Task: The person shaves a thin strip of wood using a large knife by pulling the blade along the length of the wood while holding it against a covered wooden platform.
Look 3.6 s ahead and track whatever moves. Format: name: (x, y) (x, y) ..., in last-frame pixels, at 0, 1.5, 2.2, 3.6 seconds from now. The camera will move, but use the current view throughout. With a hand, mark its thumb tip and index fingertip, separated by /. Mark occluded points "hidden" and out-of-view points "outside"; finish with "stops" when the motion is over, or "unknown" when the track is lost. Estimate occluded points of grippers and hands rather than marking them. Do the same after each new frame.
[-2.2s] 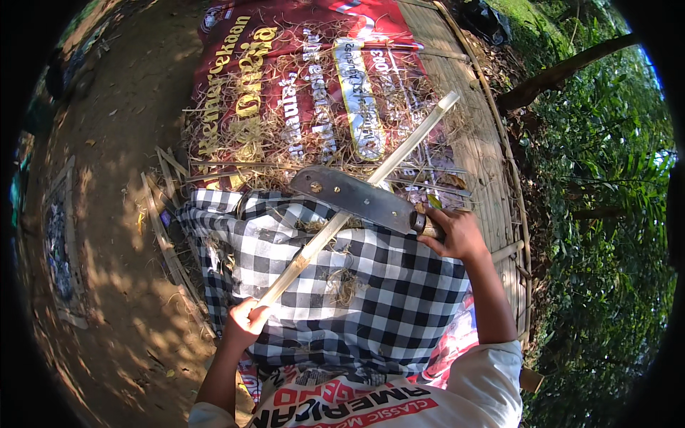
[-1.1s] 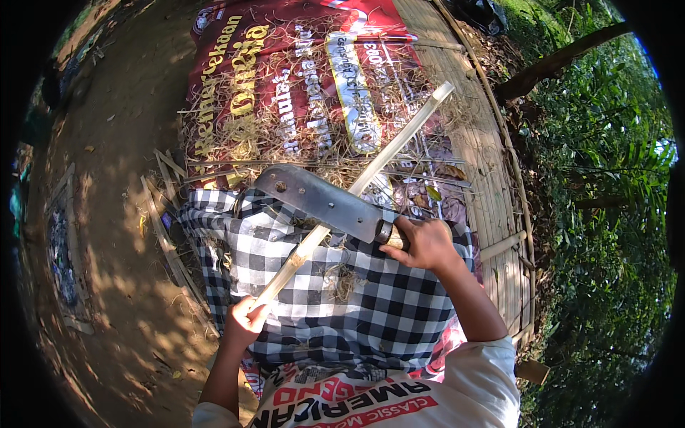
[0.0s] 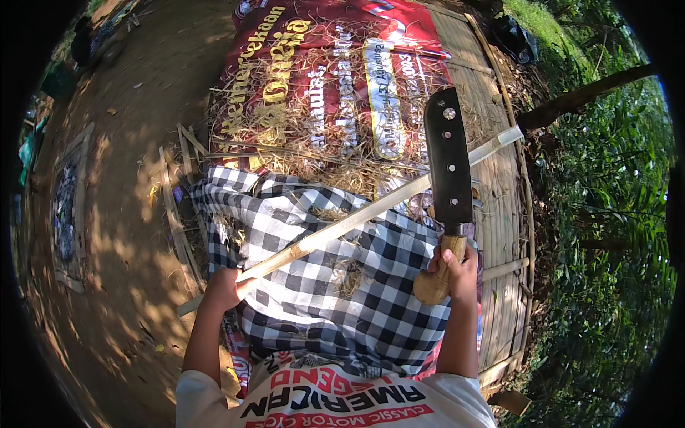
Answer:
large knife with wooden handle: (453, 193) (446, 228) (423, 232) (403, 229)
right hand: (443, 249)/(440, 240) (431, 291)/(433, 280) (413, 296)/(416, 288) (388, 298)/(391, 288)

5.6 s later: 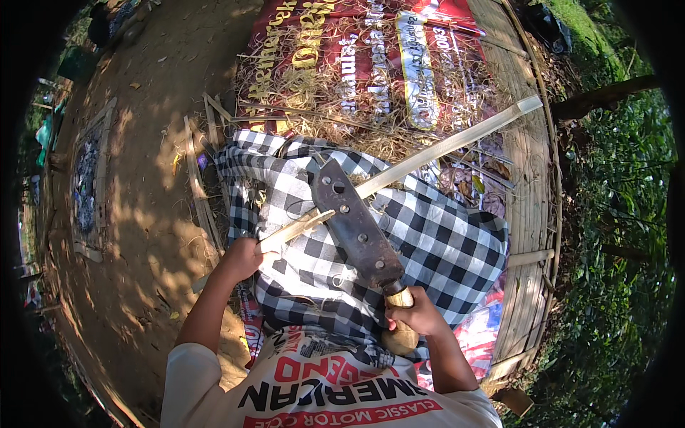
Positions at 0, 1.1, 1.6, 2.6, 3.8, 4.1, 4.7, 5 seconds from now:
large knife with wooden handle: (367, 246) (446, 213) (444, 189) (438, 197) (374, 233) (395, 229) (374, 238) (376, 240)
long thin bamboo strip: (366, 188) (360, 192) (368, 196) (374, 199) (370, 208) (363, 209) (363, 194) (358, 199)
right hand: (389, 313)/(389, 304) (429, 275)/(431, 273) (414, 254)/(420, 249) (418, 273)/(423, 267) (392, 302)/(393, 293) (395, 301)/(396, 293) (384, 310)/(380, 298) (385, 310)/(378, 296)

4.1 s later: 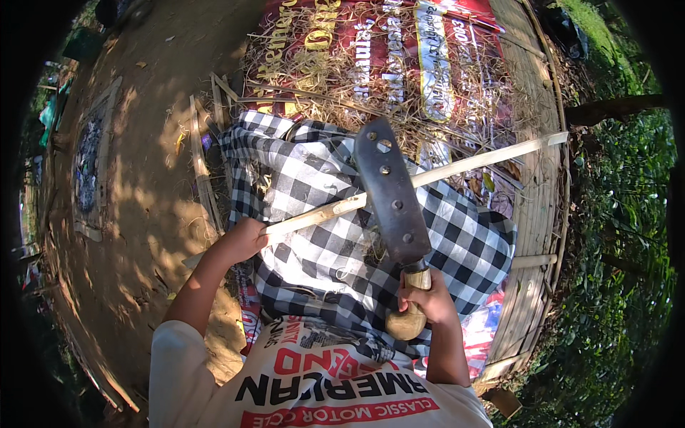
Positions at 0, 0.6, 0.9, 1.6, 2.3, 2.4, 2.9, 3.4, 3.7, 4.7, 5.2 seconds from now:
large knife with wooden handle: (401, 221) (379, 229) (382, 231) (386, 226) (401, 218) (375, 231) (400, 225) (404, 227) (378, 240) (361, 249) (403, 223)
long thin bamboo strip: (369, 198) (370, 182) (365, 187) (364, 180) (358, 185) stops
right hand: (397, 295)/(398, 287) (385, 304)/(382, 291) (386, 304)/(380, 289) (390, 303)/(387, 290) (396, 293)/(393, 281) (385, 304)/(380, 291) (394, 300)/(391, 289) (395, 304)/(391, 292) (389, 309)/(386, 296) (386, 318)/(381, 304) (397, 304)/(395, 290)

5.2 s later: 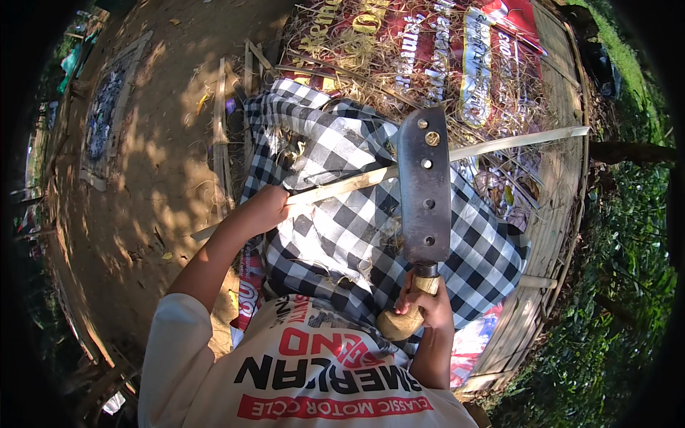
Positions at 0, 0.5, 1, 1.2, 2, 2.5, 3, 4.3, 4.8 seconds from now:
large knife with wooden handle: (427, 220) (368, 229) (426, 216) (474, 211) (440, 168) (389, 172) (404, 175) (553, 190) (555, 203)
long thin bamboo strip: (387, 173) (382, 183) (392, 180) (399, 161) (406, 157) (403, 158) (405, 155) (427, 138) (425, 149)
right hand: (408, 301)/(407, 286) (382, 302)/(380, 290) (404, 293)/(406, 280) (430, 280)/(434, 265) (426, 250)/(442, 230) (405, 229)/(427, 205) (423, 226)/(444, 202) (546, 216)/(556, 221) (545, 216)/(544, 218)

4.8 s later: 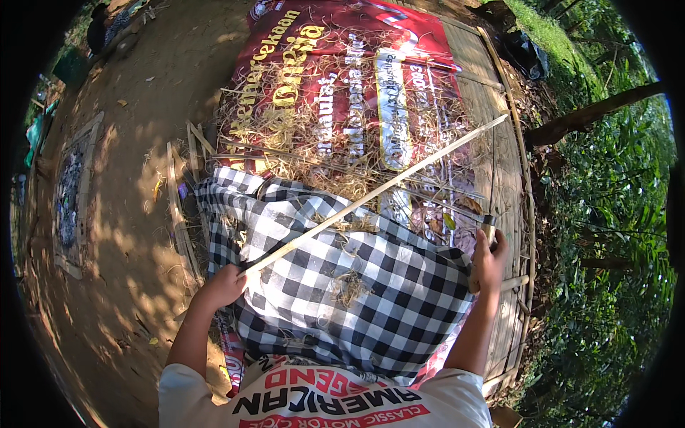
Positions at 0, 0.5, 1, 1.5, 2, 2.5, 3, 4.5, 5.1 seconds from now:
large knife with wooden handle: (490, 214) (455, 227) (335, 230) (333, 252) (325, 243) (347, 229) (394, 194) (458, 153) (490, 187)
long thin bamboo strip: (355, 205) (346, 205) (344, 210) (337, 220) (329, 206) (328, 204) (329, 207) (340, 195) (349, 194)
left hand: (247, 275)/(240, 282) (242, 290)/(242, 285) (253, 286)/(246, 284) (249, 285)/(242, 286) (250, 283)/(244, 287) (249, 282)/(245, 286) (249, 282)/(244, 286) (248, 275)/(236, 282) (250, 272)/(236, 282)
right hand: (482, 231)/(484, 231) (433, 266)/(433, 264) (362, 282)/(378, 256) (368, 294)/(380, 269) (351, 285)/(375, 261) (374, 266)/(395, 247) (413, 236)/(433, 224) (460, 195)/(476, 199) (481, 196)/(466, 207)

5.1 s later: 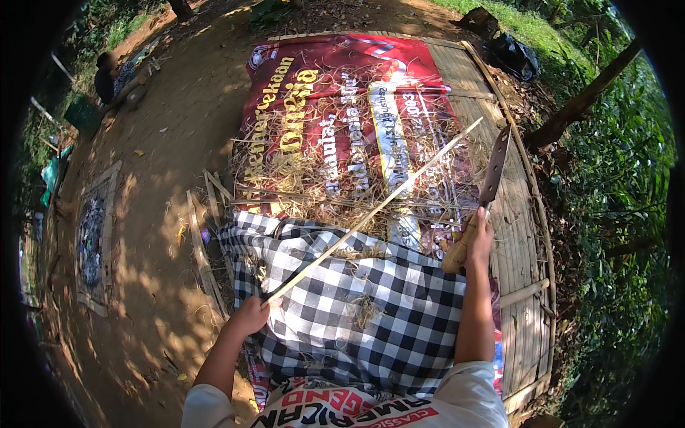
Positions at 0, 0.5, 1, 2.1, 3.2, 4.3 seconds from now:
large knife with wooden handle: (488, 198) (354, 218) (331, 253) (381, 213) (504, 240) (425, 194)
long thin bamboo strip: (359, 226) (344, 234) (340, 234) (340, 233) (350, 231) (350, 234)
left hand: (273, 304)/(260, 314) (281, 298)/(266, 313) (281, 297)/(265, 313) (276, 301)/(259, 321) (268, 305)/(253, 318) (260, 301)/(245, 316)
right hand: (481, 208)/(469, 222) (376, 267)/(390, 258) (357, 280)/(379, 267) (402, 242)/(421, 233) (498, 248)/(492, 261) (438, 243)/(454, 237)

